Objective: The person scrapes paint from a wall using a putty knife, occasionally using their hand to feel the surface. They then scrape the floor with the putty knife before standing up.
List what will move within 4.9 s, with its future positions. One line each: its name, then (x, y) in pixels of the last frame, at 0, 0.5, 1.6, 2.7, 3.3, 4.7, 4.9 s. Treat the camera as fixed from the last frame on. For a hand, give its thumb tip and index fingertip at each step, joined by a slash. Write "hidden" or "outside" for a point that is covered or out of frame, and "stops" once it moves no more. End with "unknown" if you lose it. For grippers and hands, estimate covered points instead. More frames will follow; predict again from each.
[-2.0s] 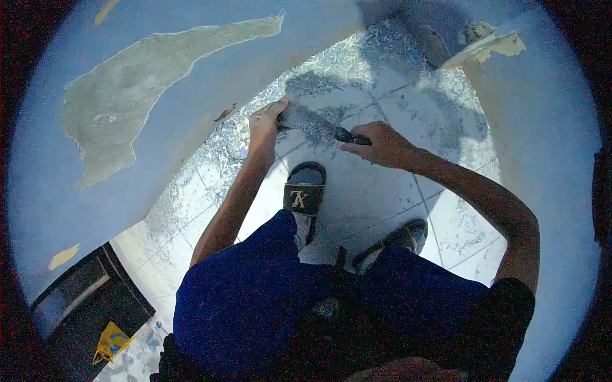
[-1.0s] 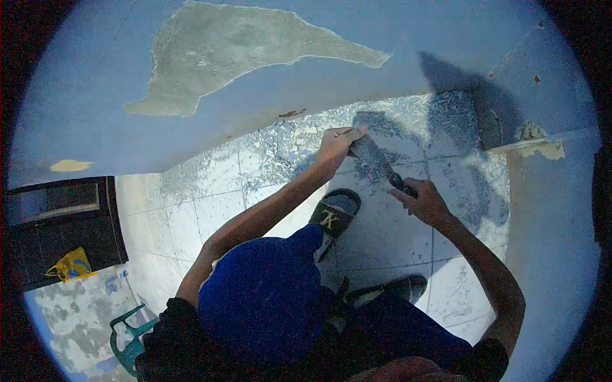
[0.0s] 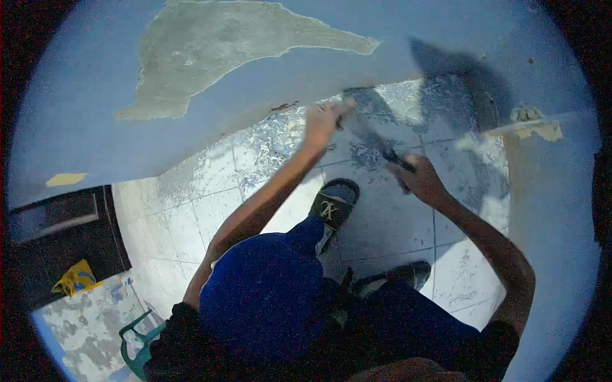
metal putty knife with black handle: (373, 140) (364, 89) (367, 88) (370, 85) (372, 81) (377, 83) (377, 82)
left hand: (347, 108)/(347, 110) (372, 58)/(380, 71) (377, 55)/(380, 72) (377, 56)/(382, 76) (385, 54)/(385, 73) stops
right hand: (390, 167)/(398, 175) (357, 110)/(349, 129) (357, 108)/(348, 114) (357, 110)/(351, 122) (361, 109)/(354, 120) (368, 106)/(360, 119) (370, 103)/(363, 117)

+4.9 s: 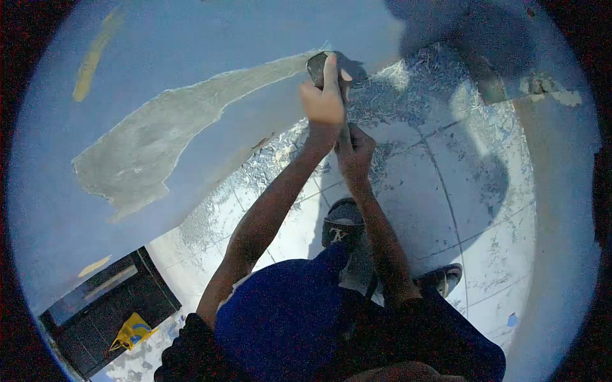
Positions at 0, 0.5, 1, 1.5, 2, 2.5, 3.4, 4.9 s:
metal putty knife with black handle: (341, 97) (342, 97) (336, 115) (393, 117) (465, 149) (466, 85) (350, 142) (409, 160)
left hand: (331, 58)/(344, 82) (335, 55)/(346, 78) (326, 83)/(338, 97) (328, 107)/(319, 89) (346, 119)/(368, 84) (311, 189)/(311, 163) (255, 161)/(230, 131) (204, 196)/(183, 185)
right hand: (343, 123)/(341, 140) (344, 121)/(344, 138) (338, 142)/(337, 158) (422, 144)/(441, 140) (486, 171)/(499, 161) (468, 103)/(473, 83) (354, 169)/(358, 153) (401, 160)/(419, 135)

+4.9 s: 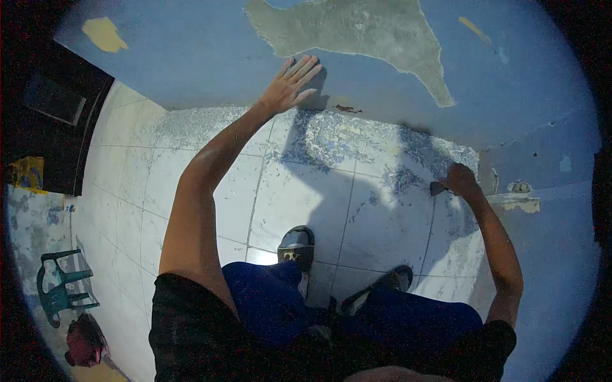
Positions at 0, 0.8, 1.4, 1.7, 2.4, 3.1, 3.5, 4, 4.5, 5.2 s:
metal putty knife with black handle: (441, 186) (441, 187) (441, 187) (441, 186) (441, 187) (426, 82) (424, 52) (374, 34) (379, 57) (358, 50)
left hand: (314, 90)/(321, 66) (309, 81)/(312, 58) unknown
right hand: (439, 182)/(454, 177) (442, 181)/(452, 173) (441, 181)/(453, 177) (443, 180)/(454, 176) (439, 183)/(453, 174) (444, 108)/(446, 117) (439, 77)/(433, 90) (388, 58)/(392, 78) (386, 85)/(388, 87) (363, 72)/(368, 94)

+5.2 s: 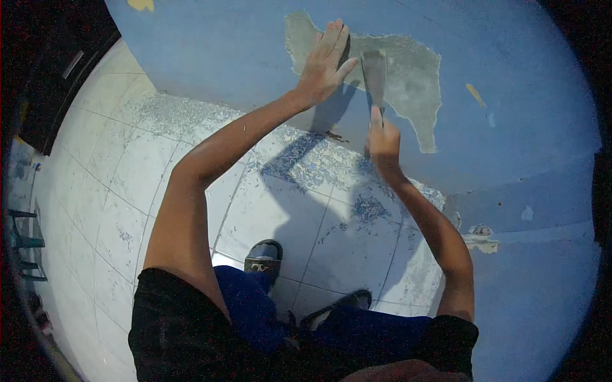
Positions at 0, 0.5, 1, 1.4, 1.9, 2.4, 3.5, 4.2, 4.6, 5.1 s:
metal putty knife with black handle: (376, 91) (368, 90) (371, 79) (370, 95) (371, 81) (375, 78) (370, 84) (376, 80) (379, 80) (382, 90)
right hand: (376, 111)/(372, 131) (362, 113)/(357, 129) (362, 109)/(360, 119) (365, 107)/(361, 127) (368, 104)/(364, 123) (370, 102)/(367, 124) (371, 101)/(366, 122) (374, 104)/(368, 122) (374, 102)/(369, 122) (372, 111)/(368, 127)

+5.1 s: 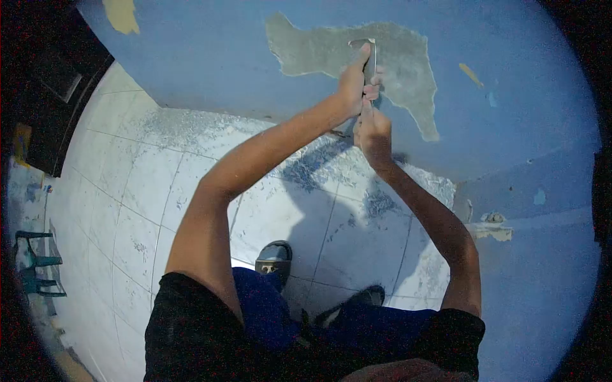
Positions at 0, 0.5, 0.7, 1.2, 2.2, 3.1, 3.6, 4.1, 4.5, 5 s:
metal putty knife with black handle: (368, 80) (371, 75) (365, 68) (374, 65) (367, 79) (383, 191) (393, 185) (405, 137) (363, 77) (378, 123)
left hand: (365, 41)/(380, 65) (367, 37)/(383, 62) (361, 29)/(380, 55) (371, 29)/(388, 55) (366, 43)/(379, 66) (387, 103)/(388, 61) (383, 75)/(386, 39) (367, 52)/(330, 28) unknown
right hand: (362, 104)/(361, 121) (366, 99)/(364, 119) (364, 90)/(360, 111) (372, 93)/(369, 112) (360, 100)/(361, 120) (387, 211)/(389, 217) (397, 201)/(402, 213) (404, 161)/(401, 170) (367, 100)/(371, 118) (382, 141)/(383, 157)

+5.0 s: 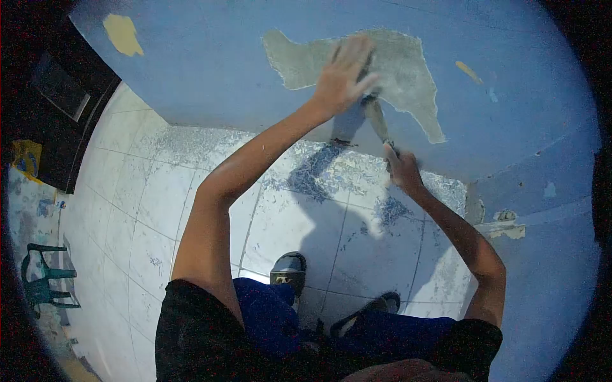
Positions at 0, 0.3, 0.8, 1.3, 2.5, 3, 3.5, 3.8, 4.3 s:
metal putty knife with black handle: (381, 129) (381, 92) (362, 85) (365, 77) (397, 227) outside hidden hidden hidden
left hand: (377, 81)/(366, 42) (351, 70)/(367, 84) (363, 58)/(376, 81) (363, 48)/(381, 66) (284, 234)/(275, 216) unknown
right hand: (386, 147)/(389, 163) (386, 119)/(380, 131) (368, 114)/(364, 133) (372, 100)/(370, 119) (409, 239)/(414, 229) unknown

